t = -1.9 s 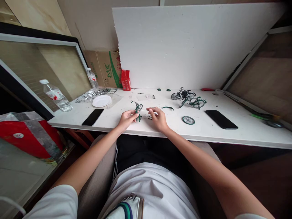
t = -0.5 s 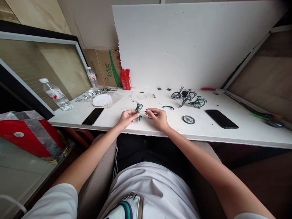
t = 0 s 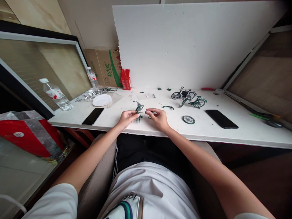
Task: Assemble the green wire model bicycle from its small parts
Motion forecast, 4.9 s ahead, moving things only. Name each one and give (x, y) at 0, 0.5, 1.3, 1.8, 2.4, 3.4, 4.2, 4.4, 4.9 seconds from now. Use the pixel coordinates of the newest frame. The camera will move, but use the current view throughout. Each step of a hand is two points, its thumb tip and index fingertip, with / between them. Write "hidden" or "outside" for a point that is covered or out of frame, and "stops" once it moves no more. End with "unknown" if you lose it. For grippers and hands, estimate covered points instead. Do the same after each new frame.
small thin black screwdriver: (146, 112) (148, 112) (164, 109) (162, 110) (156, 112) stops
tiny dark model part: hidden hidden (153, 112) (152, 112) (145, 110) (140, 116) stops
right hand: (147, 111)/(146, 110) (147, 112)/(145, 110) (166, 109)/(164, 109) (153, 112)/(151, 109) (149, 112)/(146, 112) (146, 118)/(143, 117) stops

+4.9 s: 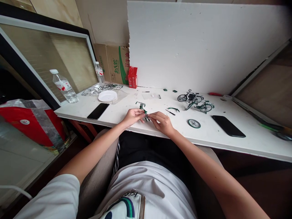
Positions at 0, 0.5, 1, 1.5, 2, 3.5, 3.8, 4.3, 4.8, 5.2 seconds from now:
curved green model fender: (173, 109) (173, 109) (173, 109) (173, 109) (173, 109) (154, 116) (154, 120) (154, 119) (150, 123) (150, 120)
right hand: (151, 119)/(147, 116) (150, 119)/(149, 115) (168, 105)/(166, 103) (173, 108)/(170, 108) (177, 105)/(172, 103) (154, 114)/(152, 115) (155, 117)/(149, 121) (154, 120)/(150, 120) (153, 126)/(145, 121) (148, 125)/(145, 117)

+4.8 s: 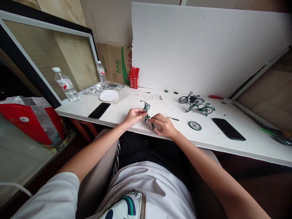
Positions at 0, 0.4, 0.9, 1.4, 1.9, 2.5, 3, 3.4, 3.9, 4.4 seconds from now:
green model bicycle frame with front wheel: (146, 111) (145, 108) (144, 103) (151, 107) (153, 109) (154, 110) (153, 108) (154, 109) (156, 111) (156, 112)
curved green model fender: (152, 123) (151, 121) (158, 120) (163, 114) (164, 113) (165, 113) stops
left hand: (149, 114)/(146, 113) (147, 112)/(146, 110) (146, 107)/(144, 106) (151, 111)/(149, 109) (153, 115)/(151, 112) (150, 118)/(153, 115) (151, 117)/(150, 113) (152, 115)/(151, 112) (152, 120)/(153, 116) (152, 118)/(155, 117)
right hand: (154, 126)/(146, 122) (149, 125)/(147, 117) (158, 119)/(154, 118) (155, 113)/(153, 111) (157, 112)/(154, 115) (157, 110)/(155, 116) (161, 111)/(153, 114) (158, 118)/(155, 115) (159, 113)/(158, 118) (158, 111)/(158, 117)

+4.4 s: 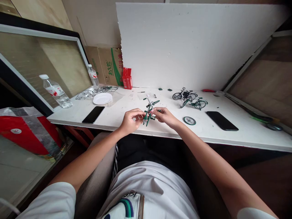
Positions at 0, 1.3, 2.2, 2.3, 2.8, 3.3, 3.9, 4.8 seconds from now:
green model bicycle frame with front wheel: (149, 111) (140, 109) (142, 111) stops
curved green model fender: (160, 111) (152, 117) (150, 121) stops
left hand: (145, 118)/(148, 116) (143, 110)/(141, 110) (145, 112)/(143, 112) stops
right hand: (150, 110)/(151, 116) (150, 115)/(147, 115) (151, 117)/(143, 116) (151, 117)/(143, 116) (153, 115)/(143, 115) (151, 116)/(145, 117) stops

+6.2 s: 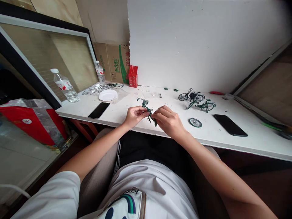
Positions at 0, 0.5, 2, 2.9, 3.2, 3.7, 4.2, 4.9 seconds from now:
green model bicycle frame with front wheel: (147, 109) (148, 110) (150, 111) (152, 110) (153, 109) (150, 110) stops

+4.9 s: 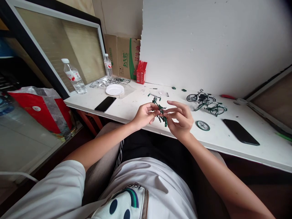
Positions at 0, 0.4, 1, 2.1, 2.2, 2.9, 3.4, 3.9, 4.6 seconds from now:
right hand: (168, 114)/(165, 118) (169, 115)/(166, 119) (169, 118)/(164, 117) (167, 114)/(163, 112) (168, 115)/(163, 112) (168, 114)/(163, 114) (168, 116)/(164, 112) (168, 114)/(168, 115) (166, 116)/(163, 115)

